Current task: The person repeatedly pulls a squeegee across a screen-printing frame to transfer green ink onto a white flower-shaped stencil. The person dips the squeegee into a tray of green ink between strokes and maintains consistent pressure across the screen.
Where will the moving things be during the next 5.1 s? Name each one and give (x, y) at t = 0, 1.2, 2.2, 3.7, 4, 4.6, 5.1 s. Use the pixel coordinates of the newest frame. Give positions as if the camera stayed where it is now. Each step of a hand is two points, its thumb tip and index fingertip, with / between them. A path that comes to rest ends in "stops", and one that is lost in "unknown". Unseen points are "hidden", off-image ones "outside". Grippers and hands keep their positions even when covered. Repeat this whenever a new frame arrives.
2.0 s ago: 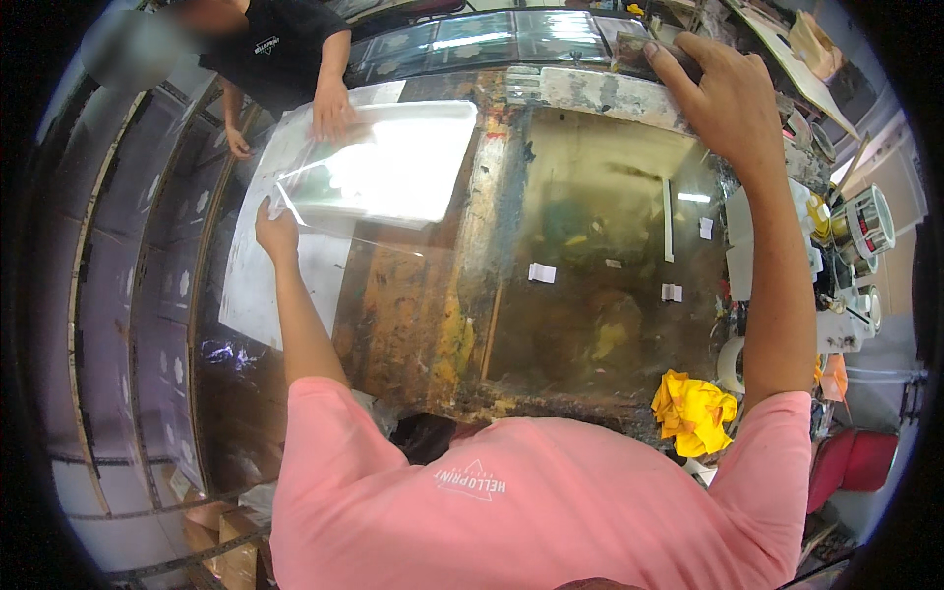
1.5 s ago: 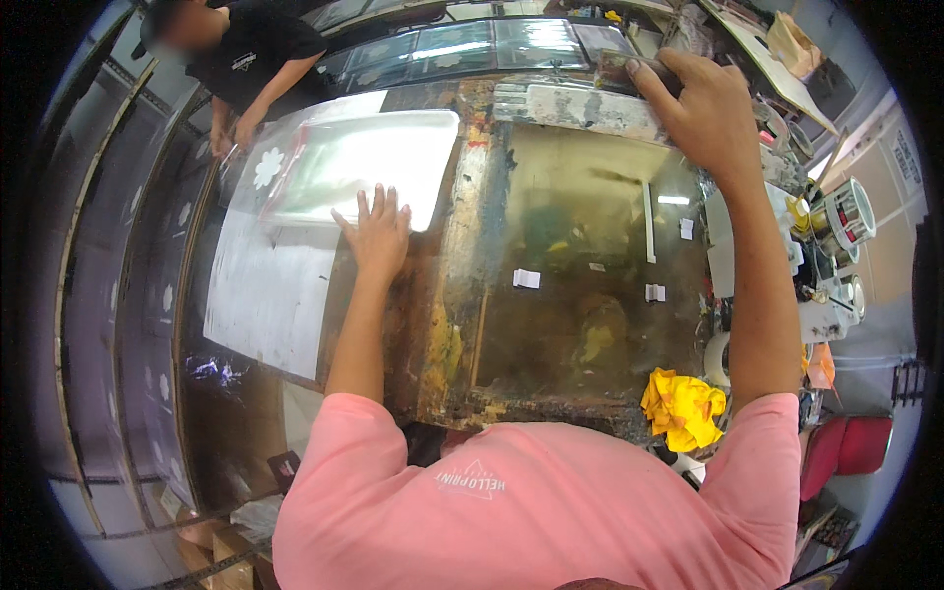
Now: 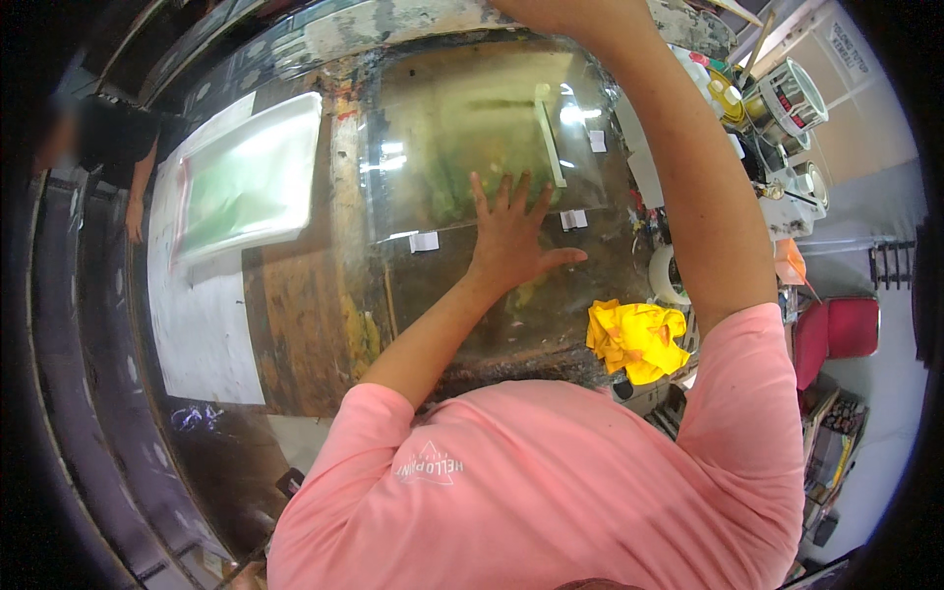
screen-printing frame: (494, 18) (491, 136) (485, 119) (492, 12) (512, 3) outside outside
wooden squeegee: hidden (505, 118) (515, 185) outside outside outside outside
clear plastic sheet: (484, 147) hidden hidden (428, 158) (291, 170) (88, 297) (88, 297)
left hand: (579, 258)/(549, 184) (463, 270)/(399, 215) (448, 226)/(381, 187) (353, 178)/(325, 153) (229, 235)/(205, 220) (345, 244)/(337, 223) (294, 212)/(274, 194)
right hand: outside (475, 133)/(486, 117) (492, 194)/(511, 170) outside outside outside outside

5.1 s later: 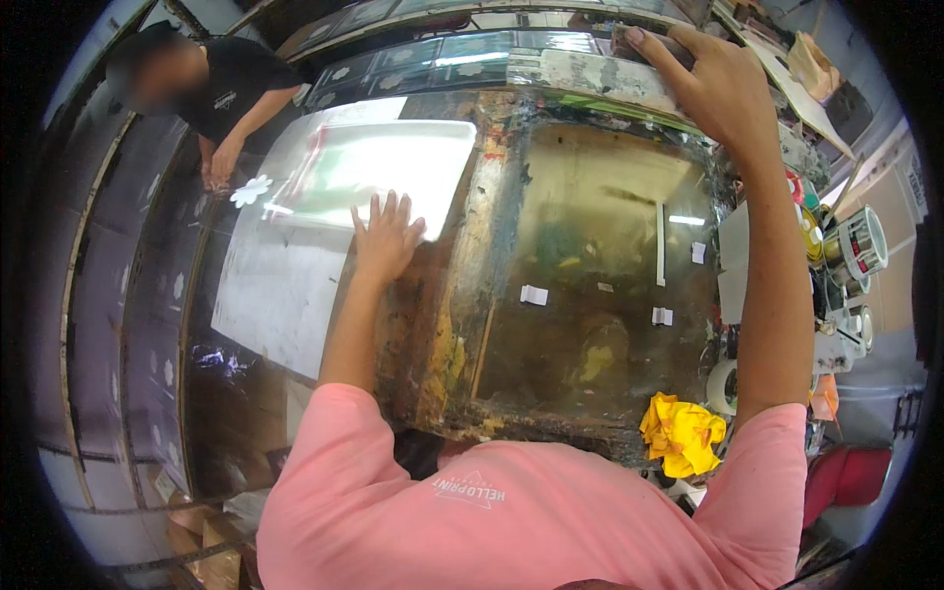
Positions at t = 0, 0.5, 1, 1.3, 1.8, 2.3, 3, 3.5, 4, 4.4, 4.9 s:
screen-printing frame: (656, 86) (643, 102) (640, 109) (628, 119) (633, 124) (632, 123) (631, 125) (633, 119) (621, 212) (614, 218) (614, 218)
wooden squeegee: (661, 47) hidden hidden hidden hidden hidden hidden hidden (632, 266) (624, 282) (625, 148)
clear plastic sheet: (376, 177) (442, 203) (585, 225) (596, 232) (596, 229) (598, 229) (598, 232) (596, 229) hidden hidden hidden
left hand: (417, 222)/(402, 198) (501, 219)/(490, 216) (654, 338)/(640, 260) (664, 349)/(649, 269) (670, 349)/(657, 270) (660, 355)/(640, 274) (661, 358)/(644, 282) (652, 329)/(630, 280) (563, 300)/(522, 249) (548, 328)/(514, 269) (554, 326)/(509, 258)
right hand: (641, 39)/(667, 46) (630, 51)/(671, 71) (628, 47)/(671, 75) (624, 33)/(677, 64) (632, 40)/(681, 72) (633, 39)/(680, 71) (629, 45)/(676, 71) (633, 44)/(684, 71) (611, 275)/(628, 263) (598, 288)/(610, 272) (602, 151)/(613, 142)

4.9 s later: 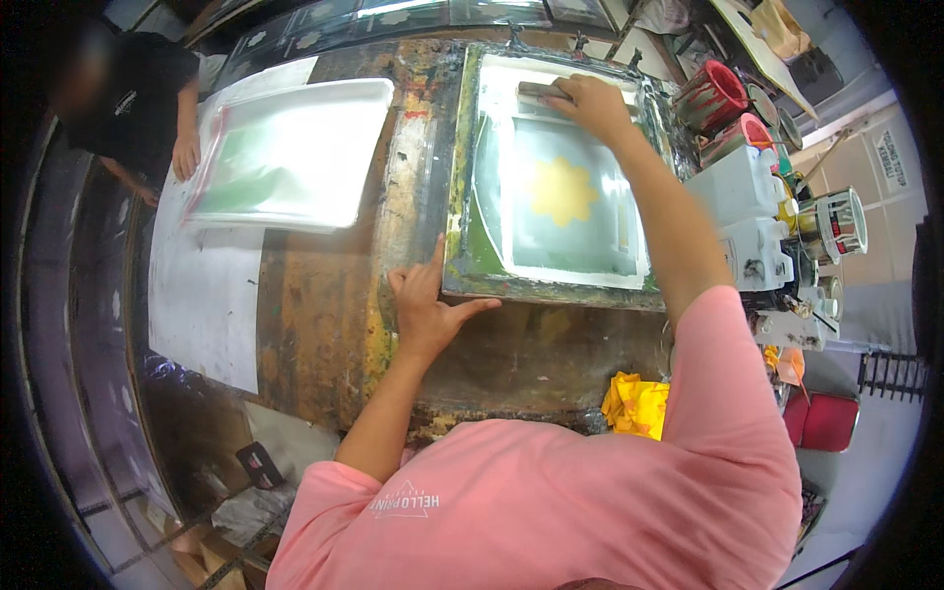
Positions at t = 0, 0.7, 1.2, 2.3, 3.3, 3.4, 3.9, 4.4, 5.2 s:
screen-printing frame: (563, 177) (586, 170) (618, 61) (599, 62) (631, 70) (624, 66) (591, 66) (587, 63) (563, 180)
wooden squeegee: (572, 97) (614, 202) hidden (635, 19) hidden hidden hidden hidden (570, 276)
clear plastic sheet: hidden (553, 277) (574, 207) (62, 370) (62, 370) (62, 370) (62, 370) hidden hidden
clear plastic sheet: hidden hidden hidden (277, 168) (535, 199) (542, 191) (545, 195) (551, 199) hidden
left hand: (498, 308)/(440, 235) (503, 247)/(434, 180) (514, 279)/(465, 218) (287, 204)/(258, 176) (584, 304)/(565, 230) (599, 319)/(582, 234) (619, 330)/(603, 244) (619, 327)/(605, 243) (494, 301)/(445, 241)
right hand: (545, 101)/(558, 90) (588, 216)/(612, 195) outside/(669, 35) (632, 20)/(663, 11) (629, 6)/(661, 31) (630, 6)/(660, 31) outside/(668, 9) outside/(666, 13) (539, 292)/(560, 274)

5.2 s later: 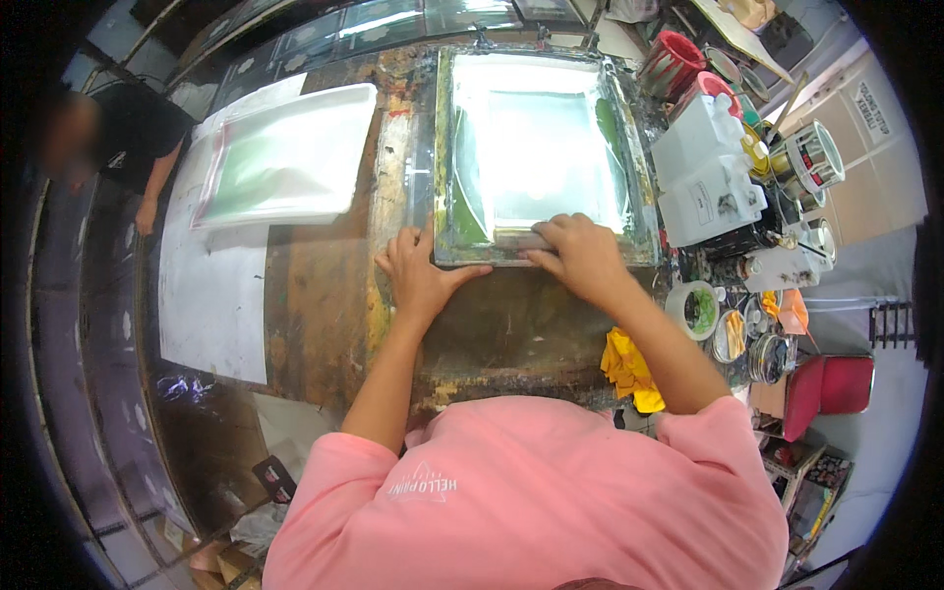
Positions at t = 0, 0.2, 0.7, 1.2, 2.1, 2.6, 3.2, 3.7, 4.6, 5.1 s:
screen-printing frame: (538, 156) (538, 156) (538, 156) (538, 156) (552, 19) (551, 35) (545, 35) (549, 38) (530, 51) (561, 104)
wooden squeegee: (553, 239) (551, 205) (543, 79) (557, 221) (564, 84) outside outside outside (583, 34) (593, 54)
clear plastic sheet: hidden hidden hidden hidden (548, 154) (306, 197) (163, 329) (163, 329) hidden hidden
clear plastic sheet: hidden hidden hidden hidden hidden hidden (282, 164) (387, 162) (524, 170) (528, 186)
left hand: (485, 274)/(434, 223) (486, 281)/(433, 219) (491, 281)/(430, 215) (488, 262)/(429, 209) (498, 172)/(457, 136) (241, 221)/(217, 198) (332, 194)/(319, 177) (448, 182)/(437, 172) (601, 281)/(579, 205) (467, 146)/(410, 108)
right hand: (525, 256)/(544, 239) (524, 221)/(537, 200) (517, 84)/(530, 74) (530, 226)/(552, 208) outside outside outside outside outside (537, 55)/(578, 57)

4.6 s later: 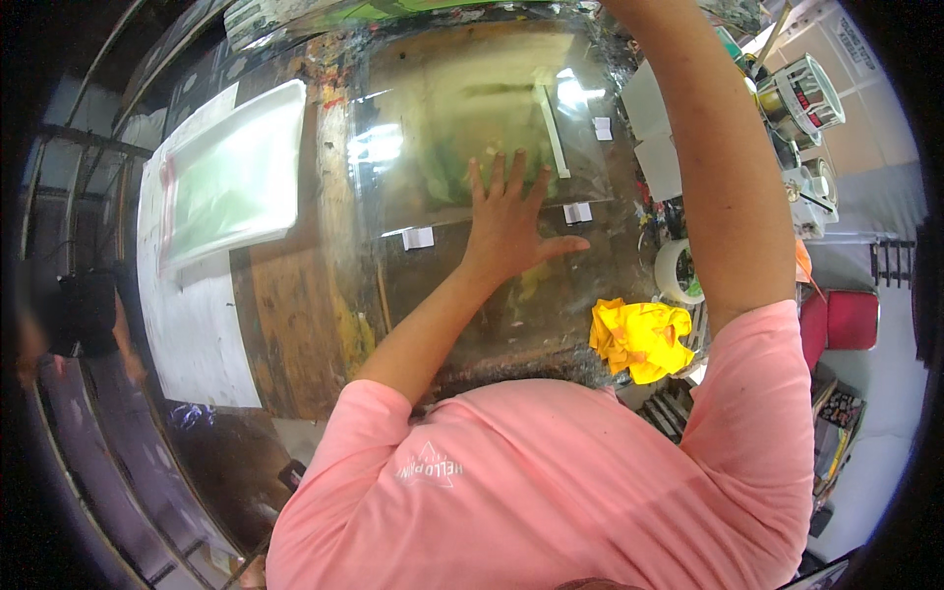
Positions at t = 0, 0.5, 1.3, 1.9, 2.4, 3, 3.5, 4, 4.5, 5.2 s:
screen-printing frame: (450, 7) (496, 62) (484, 118) (484, 118) (484, 100) outside outside outside outside outside
wooden squeegee: outside outside (498, 93) (491, 76) (510, 122) outside outside outside outside hidden
clear plastic sheet: (475, 140) (475, 164) (475, 164) (475, 164) (475, 164) (477, 137) (332, 151) (186, 294) (150, 393) (150, 393)
clear plastic sheet: hidden hidden hidden hidden hidden hidden hidden hidden (226, 182) (467, 136)
left hand: (580, 248)/(545, 167) (391, 137)/(328, 104) (458, 266)/(386, 209) (459, 262)/(379, 205) (425, 197)/(348, 156) (458, 204)/(399, 167) (251, 227)/(221, 202) (184, 274)/(150, 269) (251, 190)/(251, 181) (573, 241)/(537, 160)
right hand: outside (448, 13)/(507, 3) (469, 115)/(481, 95) (463, 91)/(479, 76) (485, 141)/(513, 108) outside outside outside outside outside

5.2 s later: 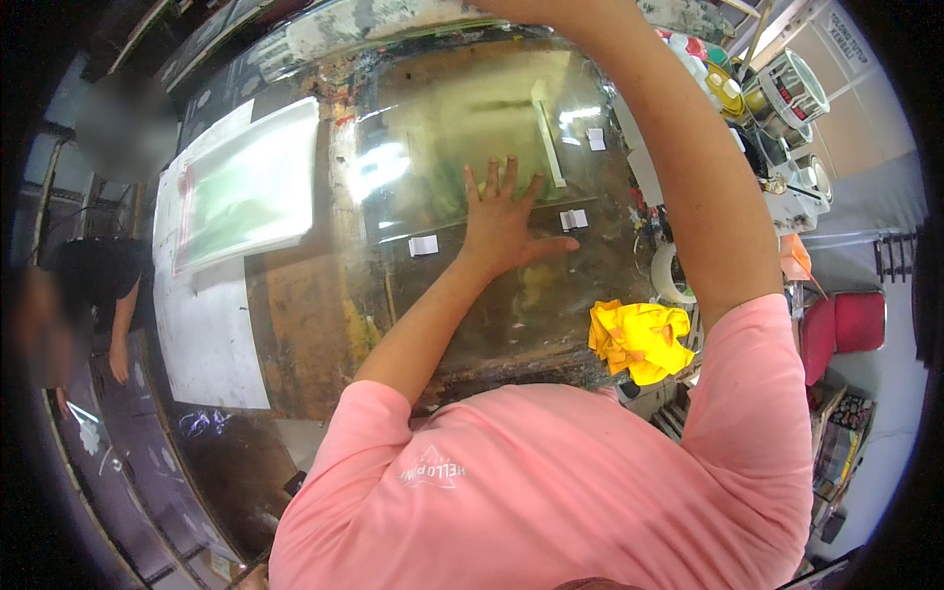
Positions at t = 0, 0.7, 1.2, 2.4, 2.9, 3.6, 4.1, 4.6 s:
screen-printing frame: (465, 12) (463, 27) (487, 137) (494, 130) (494, 105) outside stops
wooden squeegee: hidden hidden (516, 197) (508, 136) (504, 122) (480, 25) outside outside
clear plastic sheet: (469, 150) (478, 156) (478, 156) (478, 156) (478, 156) (485, 147) (308, 210) (218, 311)
left hand: (571, 247)/(535, 172) (544, 211)/(498, 152) (457, 257)/(401, 219) (456, 265)/(391, 215) (418, 200)/(347, 160) (441, 185)/(393, 157) (230, 262)/(202, 248) (289, 227)/(264, 201)
right hand: outside outside (486, 211)/(506, 195) (480, 153)/(492, 134) (476, 136)/(503, 108) outside outside outside

